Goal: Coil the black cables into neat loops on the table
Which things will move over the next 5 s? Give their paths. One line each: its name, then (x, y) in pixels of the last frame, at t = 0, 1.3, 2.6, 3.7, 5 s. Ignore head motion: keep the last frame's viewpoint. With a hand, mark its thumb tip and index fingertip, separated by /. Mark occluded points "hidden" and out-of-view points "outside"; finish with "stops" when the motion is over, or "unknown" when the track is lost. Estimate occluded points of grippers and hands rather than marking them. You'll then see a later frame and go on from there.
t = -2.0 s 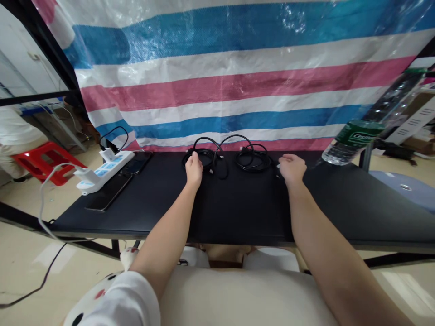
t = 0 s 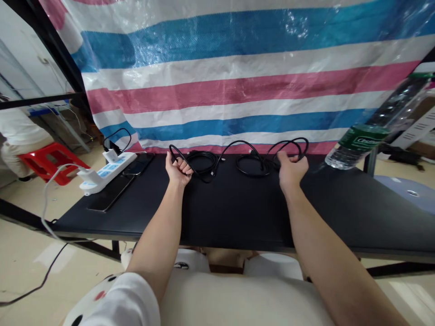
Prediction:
black cable: (238, 154) (232, 155) (227, 163) (202, 164) (203, 157)
left hand: (166, 147)/(176, 167) (199, 156)/(199, 167) (218, 155)/(208, 168) (196, 167)/(190, 161) unknown

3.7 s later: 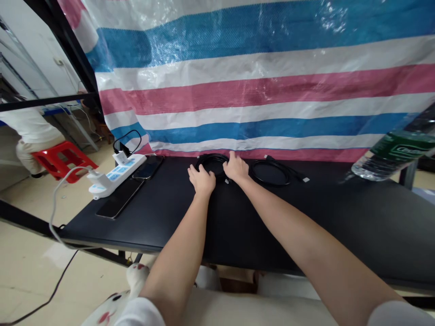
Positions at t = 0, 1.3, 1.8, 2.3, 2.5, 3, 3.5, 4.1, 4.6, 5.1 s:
black cable: (215, 168) (223, 162) stops
right hand: (225, 163)/(227, 156) (276, 176)/(277, 172) (279, 175)/(278, 172) (277, 174)/(276, 171) (276, 175)/(276, 172) (293, 169)/(294, 165) (286, 176)/(289, 174) (299, 166)/(296, 165) (274, 166)/(276, 168) (282, 175)/(274, 172)

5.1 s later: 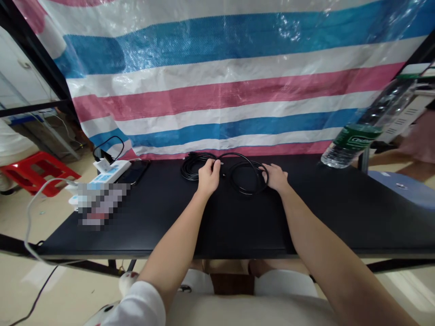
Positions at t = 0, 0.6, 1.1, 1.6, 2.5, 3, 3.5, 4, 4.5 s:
black cable: (243, 173) (222, 161) (243, 158) (241, 157) (228, 160) (236, 157) (250, 159) (245, 167) (235, 163)
left hand: (219, 160)/(218, 168) (173, 148)/(178, 158) (184, 152)/(188, 158) (167, 156)/(170, 162) (193, 150)/(194, 159) (199, 150)/(199, 159) (220, 161)/(219, 174) (237, 167)/(231, 168) (224, 152)/(219, 170)
right hand: (262, 170)/(255, 168) (267, 173)/(268, 171) (298, 164)/(296, 166) unknown

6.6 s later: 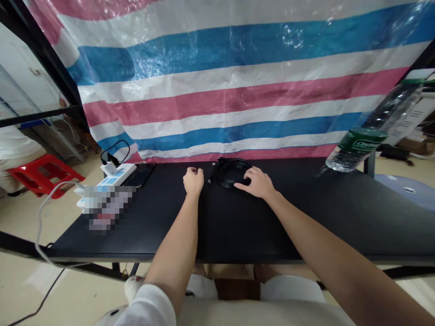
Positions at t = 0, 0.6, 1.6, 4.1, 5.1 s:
black cable: (231, 171) (258, 166) (262, 159) (235, 163) (234, 160)
bundle of coiled black cables: (231, 174) (259, 169) (263, 168) stops
left hand: (198, 170)/(197, 170) (202, 173)/(202, 172) (206, 174)/(208, 172) unknown
right hand: (233, 183)/(241, 182) (282, 163)/(277, 165) (277, 162)/(275, 163) (283, 157)/(286, 161) (256, 168)/(261, 166)

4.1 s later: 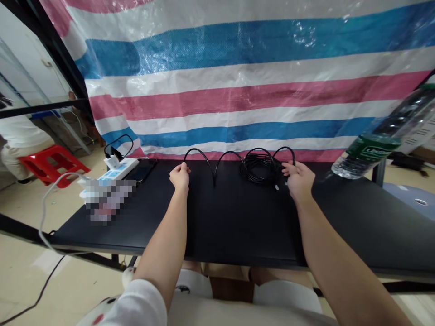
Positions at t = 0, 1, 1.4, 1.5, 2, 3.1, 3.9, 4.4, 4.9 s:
black cable: (237, 163) (236, 160) (241, 159) (241, 162) (242, 168) (227, 181) (207, 168) (210, 169) (205, 166)
right hand: (287, 160)/(290, 164) (258, 169)/(263, 168) (254, 168)/(268, 168) (251, 167)/(269, 169) (260, 163)/(259, 172) (233, 179)/(234, 174) (244, 171)/(242, 173) (280, 166)/(277, 166) (275, 170)/(281, 169)

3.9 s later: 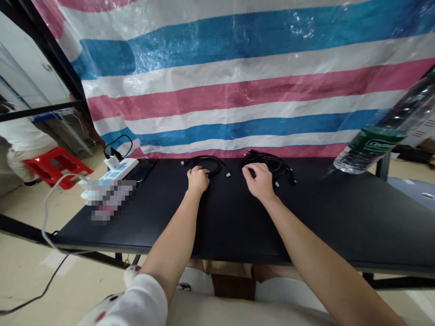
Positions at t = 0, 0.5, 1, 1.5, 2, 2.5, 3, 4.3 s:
black cable: hidden (261, 165) (261, 165) (261, 165) (261, 165) (264, 164) (263, 156) (248, 160)
left hand: (205, 176)/(210, 172) (213, 175)/(213, 171) (210, 175)/(209, 175) (215, 175)/(215, 165) (208, 173)/(202, 170) (214, 177)/(211, 169) (223, 169)/(216, 159) (212, 155)/(214, 165)
right hand: (243, 168)/(241, 170) (279, 162)/(277, 162) (275, 167)/(281, 165) (274, 161)/(278, 162) (275, 161)/(278, 162) (270, 166)/(276, 169) (274, 157)/(275, 161) (282, 168)/(285, 167)

